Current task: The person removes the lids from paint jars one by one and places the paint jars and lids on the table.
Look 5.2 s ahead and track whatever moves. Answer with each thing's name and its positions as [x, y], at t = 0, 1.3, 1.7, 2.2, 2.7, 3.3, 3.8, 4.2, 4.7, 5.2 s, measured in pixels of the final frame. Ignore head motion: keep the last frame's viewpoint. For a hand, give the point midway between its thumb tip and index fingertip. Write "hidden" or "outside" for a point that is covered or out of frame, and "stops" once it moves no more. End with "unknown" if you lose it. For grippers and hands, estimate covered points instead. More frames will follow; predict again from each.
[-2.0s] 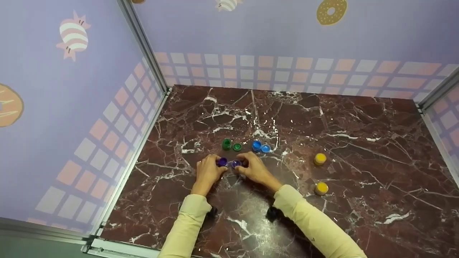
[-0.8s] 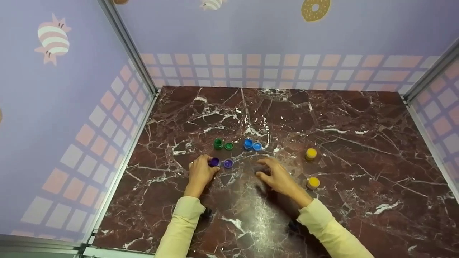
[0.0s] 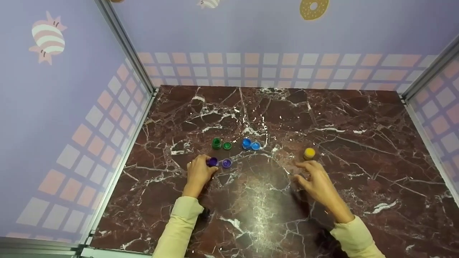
yellow paint jar: hidden [303, 184] [294, 187] [283, 187] [277, 188] [272, 188] [268, 189] [266, 190] [263, 192] [262, 191]
yellow paint jar lid: hidden [303, 183] [294, 185] [283, 185] [278, 186] [273, 186] [269, 187] [266, 188] stops
left hand: [212, 160] [211, 160] [212, 160] [212, 161] [211, 168] [224, 173] [241, 179] [252, 183] [256, 186] [259, 186]
right hand: [293, 167] [296, 180] [288, 183] [279, 185] [273, 185] [268, 183] [265, 185] stops

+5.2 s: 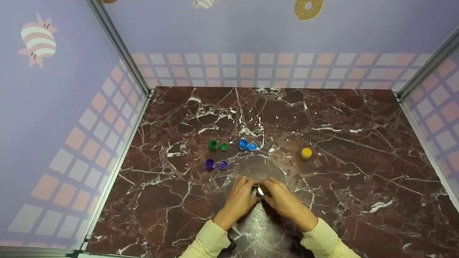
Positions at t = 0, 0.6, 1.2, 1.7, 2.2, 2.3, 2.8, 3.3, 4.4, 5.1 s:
right hand: [259, 187] [257, 186] [256, 185] [256, 186] [257, 186] [257, 186] [258, 186] [256, 186] [257, 191] [262, 177]

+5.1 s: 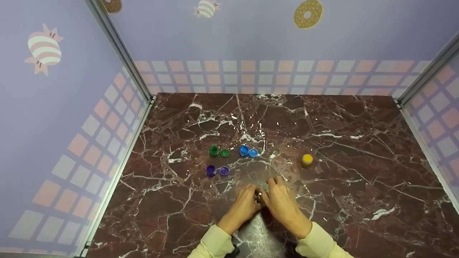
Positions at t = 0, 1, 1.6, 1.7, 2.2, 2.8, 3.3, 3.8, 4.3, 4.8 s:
right hand: [263, 184] [259, 192] [257, 193] [257, 194] [258, 197] [261, 186] [261, 183] [257, 189] [258, 192] [256, 193]

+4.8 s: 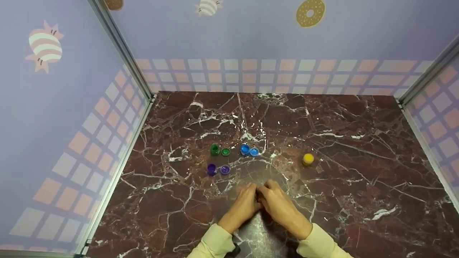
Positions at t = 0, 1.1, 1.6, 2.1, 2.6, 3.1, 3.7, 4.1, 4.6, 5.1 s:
right hand: [257, 192] [257, 198] [260, 190] [265, 181] [258, 189] [259, 192] [257, 193] [257, 196] [256, 198] [266, 181]

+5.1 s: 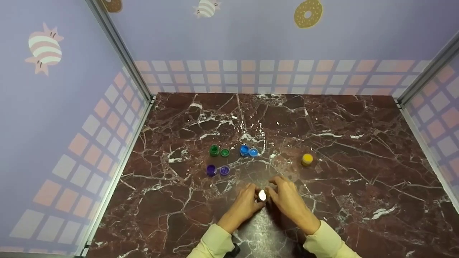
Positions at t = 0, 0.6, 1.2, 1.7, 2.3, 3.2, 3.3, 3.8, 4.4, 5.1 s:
yellow paint jar lid: [263, 195] [262, 194] [261, 194] hidden hidden hidden [263, 193] [268, 191] [277, 188] [287, 185]
right hand: [265, 182] [261, 186] [258, 191] [258, 192] [258, 192] [257, 189] [258, 188] [264, 186] [274, 183] [286, 180]

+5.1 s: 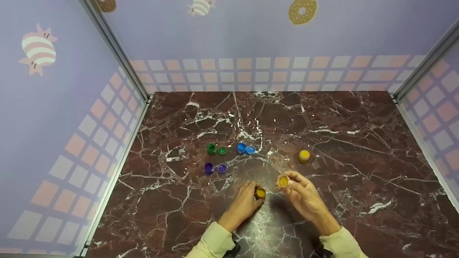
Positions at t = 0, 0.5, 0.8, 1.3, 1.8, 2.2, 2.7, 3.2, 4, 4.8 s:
yellow paint jar: [260, 193] [261, 193] [260, 193] [254, 185] [247, 176] [244, 172] [241, 168] stops
yellow paint jar lid: [283, 181] [284, 184] [285, 185] [285, 188] [284, 188] [284, 188] [285, 188] [283, 185] [277, 182] [264, 175]
left hand: [259, 191] [260, 191] [259, 190] [253, 183] [246, 175] [242, 169] [239, 166] stops
right hand: [283, 176] [282, 179] [283, 180] [283, 183] [283, 184] [283, 183] [283, 183] [282, 182] [274, 177] [262, 172]

